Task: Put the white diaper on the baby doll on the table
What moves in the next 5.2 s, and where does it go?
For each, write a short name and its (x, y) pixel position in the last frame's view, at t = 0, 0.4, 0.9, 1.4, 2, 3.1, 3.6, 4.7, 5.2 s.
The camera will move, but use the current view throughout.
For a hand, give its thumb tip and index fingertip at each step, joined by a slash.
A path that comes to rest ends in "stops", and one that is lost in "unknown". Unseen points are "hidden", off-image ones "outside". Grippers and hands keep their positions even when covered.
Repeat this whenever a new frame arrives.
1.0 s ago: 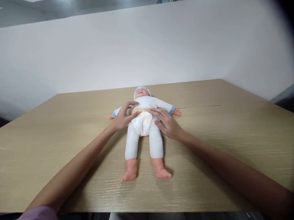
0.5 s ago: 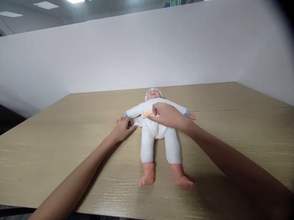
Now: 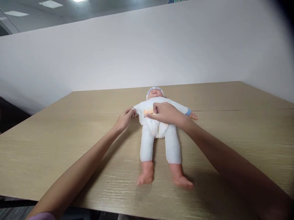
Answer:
baby doll in white outfit: (158, 116) (158, 116) (158, 116) (158, 116) (158, 116) (158, 116) (158, 116) (157, 115) (184, 154)
left hand: (136, 110)/(133, 117) (150, 108)/(146, 115) (154, 114)/(146, 117) (146, 114)/(140, 113) (158, 136)/(149, 138) (154, 134)/(149, 131) (155, 134)/(152, 131) (141, 114)/(136, 107) (147, 158)/(133, 151)
right hand: (148, 114)/(158, 114) (149, 114)/(157, 114) (152, 108)/(159, 114) (157, 111)/(159, 110) (163, 140)/(166, 142) (162, 138)/(166, 133) (165, 138)/(166, 137) (174, 112)/(179, 106) (191, 132)/(184, 123)

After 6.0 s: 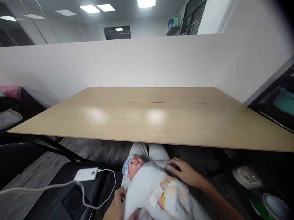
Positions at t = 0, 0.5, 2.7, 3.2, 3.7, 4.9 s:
baby doll in white outfit: (152, 186) (154, 192) (150, 188) (149, 188) (149, 186) (165, 146)
white diaper: (172, 197) (176, 201) hidden (158, 151) (158, 151) hidden
left hand: (142, 187)/(143, 169) (166, 194)/(168, 183) outside/(190, 210) outside/(194, 211) outside/(191, 211) (142, 137)/(141, 127)
right hand: (167, 168)/(164, 167) (172, 174)/(172, 179) unknown

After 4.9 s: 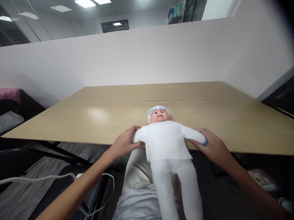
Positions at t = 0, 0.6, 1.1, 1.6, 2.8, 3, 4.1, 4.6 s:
baby doll in white outfit: (169, 153) (161, 124) (157, 104) (156, 99) stops
white diaper: hidden hidden hidden hidden (163, 170) (166, 180) (164, 164) (160, 149)
left hand: (143, 142)/(141, 130) (141, 116)/(137, 112) (141, 100)/(137, 96) (137, 99)/(134, 97) (167, 168)/(164, 170) (168, 171)/(167, 169) (161, 169)/(159, 164) (142, 129)/(144, 125)
right hand: (191, 138)/(192, 133) (178, 115)/(178, 113) (172, 101)/(171, 98) (172, 98)/(173, 93) (169, 171)/(170, 170) (173, 177)/(170, 170) (167, 154)/(165, 144) (151, 145)/(151, 131)

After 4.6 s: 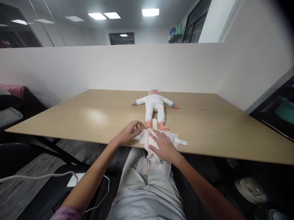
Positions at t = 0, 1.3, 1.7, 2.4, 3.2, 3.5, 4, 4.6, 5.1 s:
baby doll in white outfit: (155, 105) (151, 93) (152, 92) (153, 101) (153, 103) (154, 109) stops
white diaper: (157, 150) hidden (154, 117) (154, 117) (154, 117) (153, 118) (155, 106) (154, 110) (154, 115)
left hand: (142, 131)/(143, 127) (162, 94)/(165, 90) (160, 94)/(162, 90) (147, 114)/(151, 108) (141, 118)/(149, 116) (148, 124)/(148, 117) (149, 99)/(148, 102) (149, 100)/(148, 103) (143, 98)/(144, 101)

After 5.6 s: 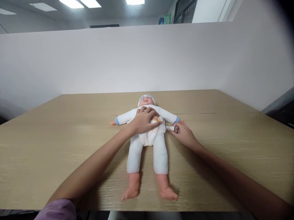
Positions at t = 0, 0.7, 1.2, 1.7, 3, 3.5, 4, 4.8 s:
white diaper: (150, 133) (148, 133) (147, 132) (146, 132) (149, 133) (145, 129) (148, 131) (148, 130)
left hand: (162, 122)/(159, 118) (161, 126)/(157, 119) (149, 119)/(153, 114) (126, 131)/(121, 131) (139, 120)/(135, 120) (137, 130)/(135, 133) (147, 144)/(137, 143) (143, 143)/(141, 143)
right hand: (169, 129)/(174, 131) (157, 117)/(161, 121) (158, 133)/(153, 119) (139, 122)/(140, 120) (140, 117)/(147, 119) (146, 135)/(147, 134) (153, 143)/(155, 145) (152, 149)/(149, 143)

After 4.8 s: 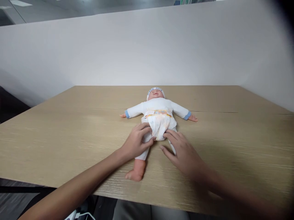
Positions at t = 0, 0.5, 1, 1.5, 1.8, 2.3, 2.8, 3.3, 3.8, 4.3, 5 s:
baby doll in white outfit: (158, 116) (158, 116) (158, 116) (158, 116) (158, 116) (158, 116) (159, 117) (170, 135) hidden outside hidden
white diaper: (158, 125) (158, 126) (158, 126) (158, 127) (158, 126) (160, 126) (160, 126) (160, 126) (160, 126) (160, 126) outside
left hand: (155, 138)/(153, 138) (155, 135)/(146, 131) (155, 135)/(152, 133) (152, 128)/(152, 130) (152, 128)/(150, 131) (144, 122)/(144, 128) (142, 112)/(139, 105) (143, 127)/(134, 121) outside outside unknown
right hand: (164, 145)/(160, 138) (166, 136)/(172, 132) (166, 138)/(166, 137) (166, 134)/(168, 137) (168, 135)/(169, 136) (182, 123)/(181, 122) (174, 112)/(176, 107) (182, 123)/(181, 120) outside unknown

